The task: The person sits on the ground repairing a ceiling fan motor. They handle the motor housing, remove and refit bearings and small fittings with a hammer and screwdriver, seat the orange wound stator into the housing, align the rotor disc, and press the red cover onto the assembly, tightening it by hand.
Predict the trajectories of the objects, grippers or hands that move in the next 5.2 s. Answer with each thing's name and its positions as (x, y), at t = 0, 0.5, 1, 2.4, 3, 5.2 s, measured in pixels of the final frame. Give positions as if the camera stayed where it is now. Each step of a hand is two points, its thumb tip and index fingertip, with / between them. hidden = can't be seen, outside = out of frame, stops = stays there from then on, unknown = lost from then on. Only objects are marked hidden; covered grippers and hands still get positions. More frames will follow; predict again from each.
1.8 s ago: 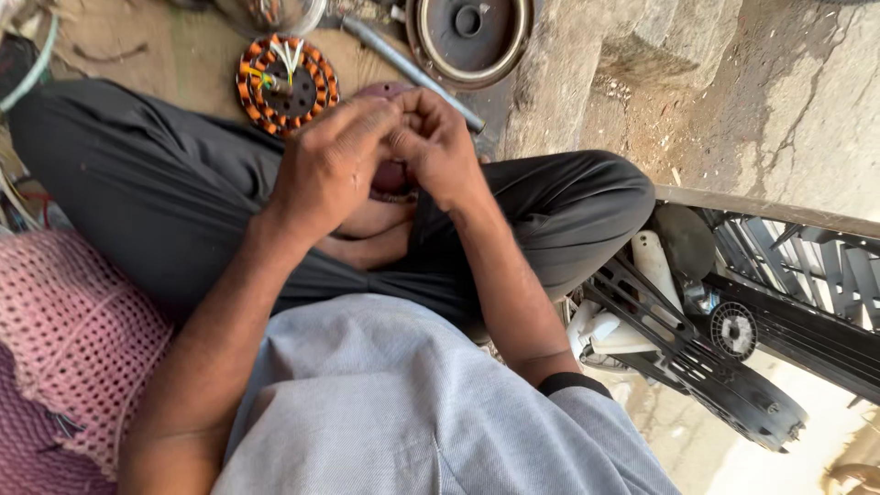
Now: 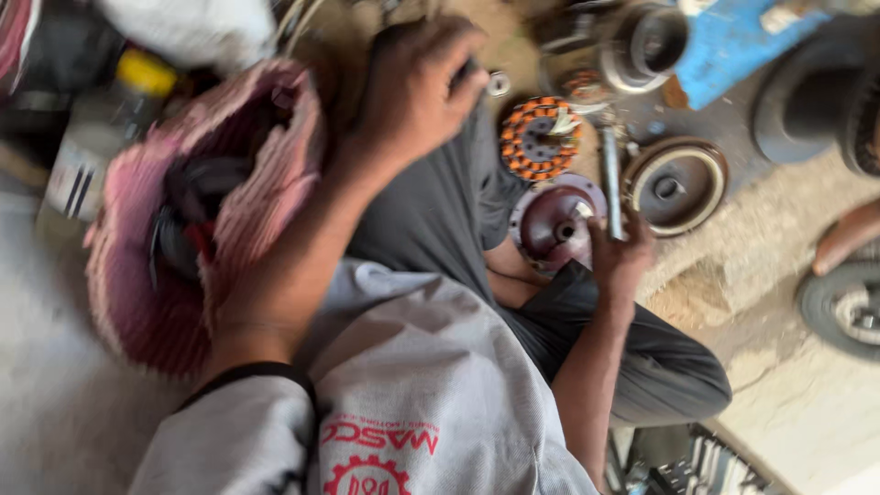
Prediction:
red motor cover: (557, 224) (557, 224) (557, 224) (557, 224) hidden (559, 193)
grey-handled scissors: hidden hidden hidden hidden (460, 129) (530, 101)
pink woven bag: (206, 220) (227, 202) hidden (219, 158) stops
left hand: (482, 78)/(481, 45) (242, 45)/(219, 38) unknown
right hand: (588, 221)/(625, 205) (619, 225)/(652, 207) (640, 222)/(672, 199) (525, 323)/(553, 283) (574, 290)/(577, 271) (541, 180)/(567, 169)

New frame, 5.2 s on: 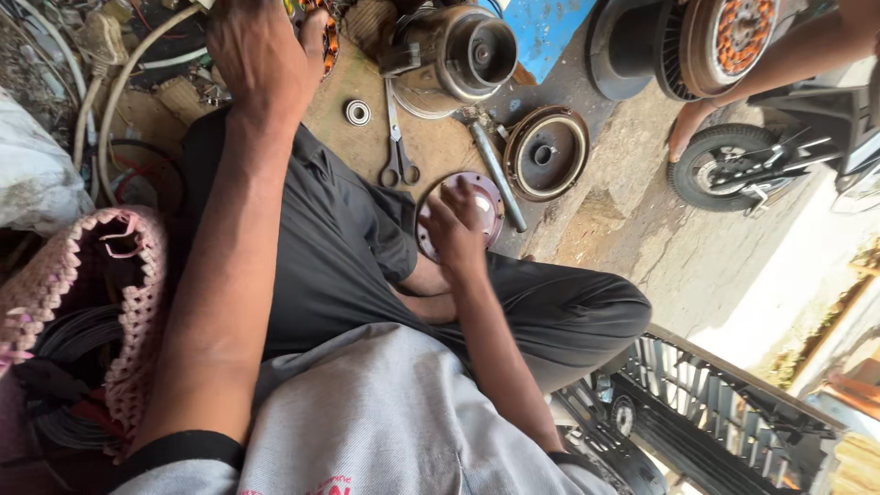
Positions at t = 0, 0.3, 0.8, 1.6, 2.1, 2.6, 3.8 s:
right hand: (438, 198)/(457, 177) (505, 229)/(517, 211) (478, 221)/(488, 216) (498, 193)/(511, 175) (500, 192)/(509, 177) (521, 214)/(527, 200) (560, 184)/(573, 169)

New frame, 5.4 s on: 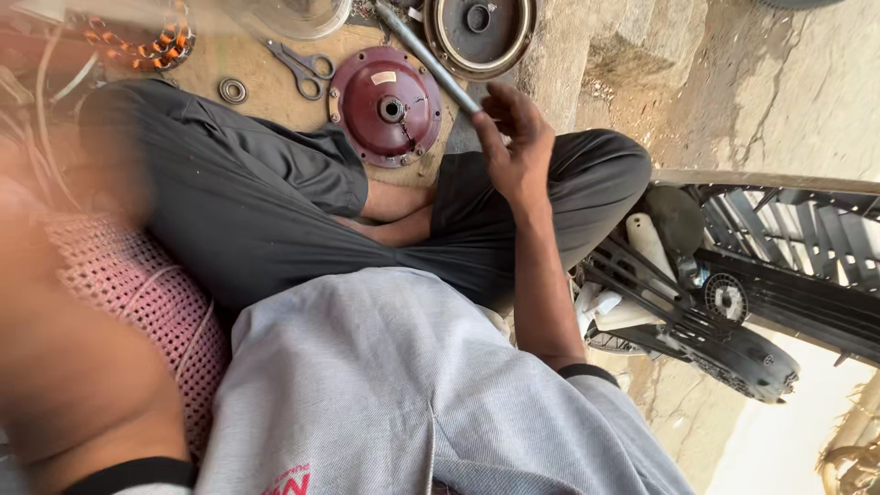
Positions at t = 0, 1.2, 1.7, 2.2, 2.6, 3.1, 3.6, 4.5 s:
red motor cover: (386, 106) (386, 106) (386, 106) (386, 106) (386, 106) (386, 106) (386, 106) (471, 69)
grey metal pipe: (428, 59) (428, 59) (439, 67) (440, 101) (482, 133) (403, 51) (469, 85) (385, 86)
thin steel punch: hidden (425, 103) (427, 104) (422, 105) (419, 106) (414, 110) (413, 102) (501, 84)
right hand: (479, 116)/(492, 86) (388, 113)/(389, 106) (387, 118)/(386, 107) (386, 122)/(382, 108) (390, 118)/(385, 102) (389, 118)/(388, 106) (389, 116)/(389, 97) (546, 63)/(528, 66)

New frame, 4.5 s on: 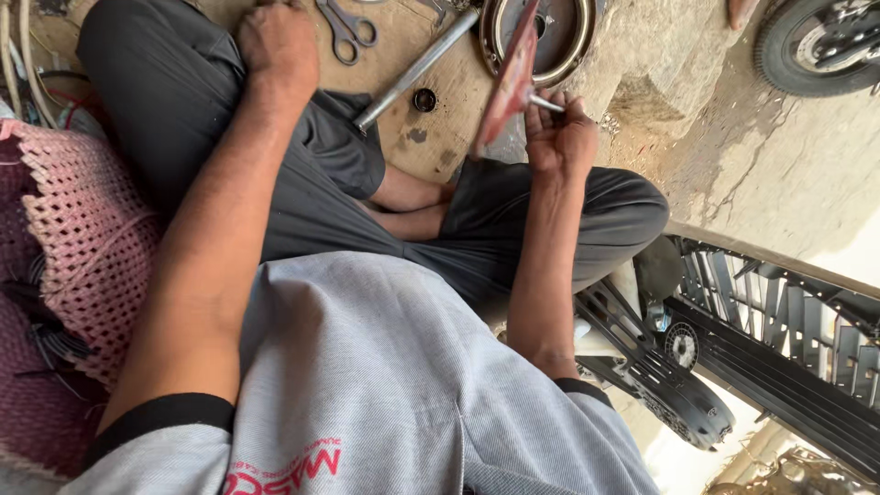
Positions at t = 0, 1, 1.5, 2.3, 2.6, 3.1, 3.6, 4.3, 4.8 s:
red motor cover: (509, 76) (448, 51) (456, 108) (458, 122) (456, 121) (595, 119) (488, 65) (430, 63) (641, 33)
grey metal pipe: (418, 69) hidden hidden hidden hidden (425, 47) (375, 1) outside (355, 6)
shiny steel ball bearing: hidden hidden (490, 104) (485, 128) (481, 133) (588, 122) (485, 70) (430, 63) (643, 31)
thin steel punch: (546, 103) (451, 124) hidden hidden hidden (457, 146) stops
left hand: (293, 12)/(292, 4) (454, 79)/(454, 62) (461, 117)/(477, 79) (449, 140)/(467, 109) (448, 140)/(460, 119) (376, 96)/(371, 55) (331, 24)/outside (351, 13)/outside (416, 64)/(420, 40)
right hand: (583, 90)/(566, 88) (528, 77)/(504, 66) (455, 114)/(440, 89) (453, 117)/(439, 100) (456, 114)/(435, 95) (636, 139)/(611, 95) (546, 86)/(516, 51) (468, 45)/(467, 41) (673, 61)/(661, 47)

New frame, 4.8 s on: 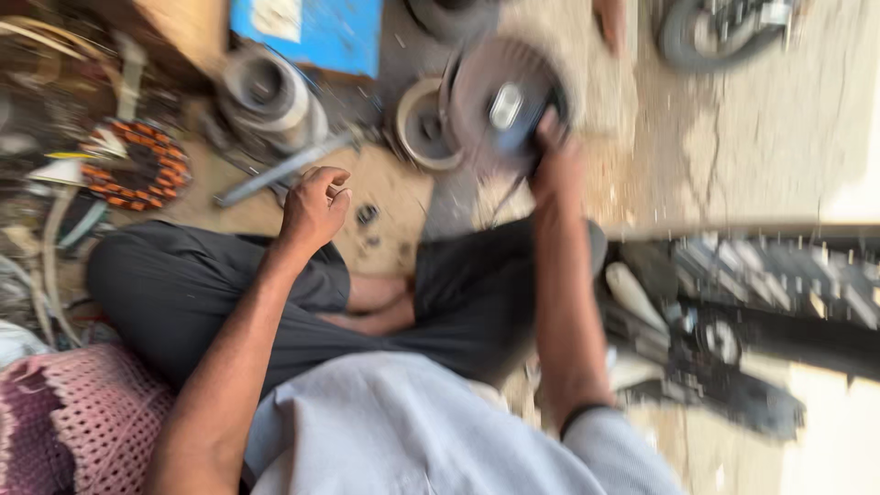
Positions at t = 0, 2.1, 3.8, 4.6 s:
red motor cover: (506, 104) (421, 203) (421, 203) hidden
shiny steel ball bearing: (506, 103) (448, 186) stops
metal claw hammer: hidden hidden (543, 148) (359, 217)
brown motor housing with rotor ring: (426, 124) (461, 50) hidden hidden
left hand: (352, 190)/(349, 172) (376, 140)/(384, 132) (531, 148)/(552, 135) (396, 215)/(392, 192)
right hand: (550, 109)/(540, 102) (422, 121)/(437, 96) (433, 176)/(441, 155) unknown

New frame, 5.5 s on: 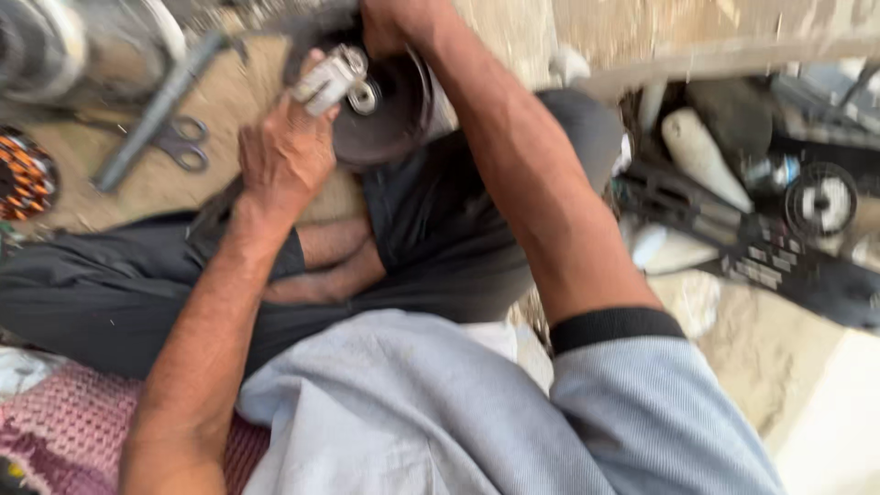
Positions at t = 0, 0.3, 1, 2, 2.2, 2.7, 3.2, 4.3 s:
red motor cover: (362, 94) (361, 89) (366, 89) (364, 67) (365, 65) (363, 73) (366, 77) (371, 84)
metal claw hammer: (282, 135) (290, 151) (279, 120) (283, 94) (283, 112) (277, 97) (292, 123) (302, 133)
left hand: (333, 106)/(315, 57) (336, 115)/(323, 84) (341, 98)/(318, 59) (317, 102)/(303, 50) (317, 114)/(312, 66) (302, 104)/(288, 53) (301, 133)/(321, 84) (321, 122)/(342, 59)
right hand: (376, 53)/(379, 28) (377, 45)/(381, 21) (371, 23)/outside (383, 27)/(407, 8) (387, 24)/(414, 7) (383, 36)/outside (378, 47)/outside (377, 44)/outside

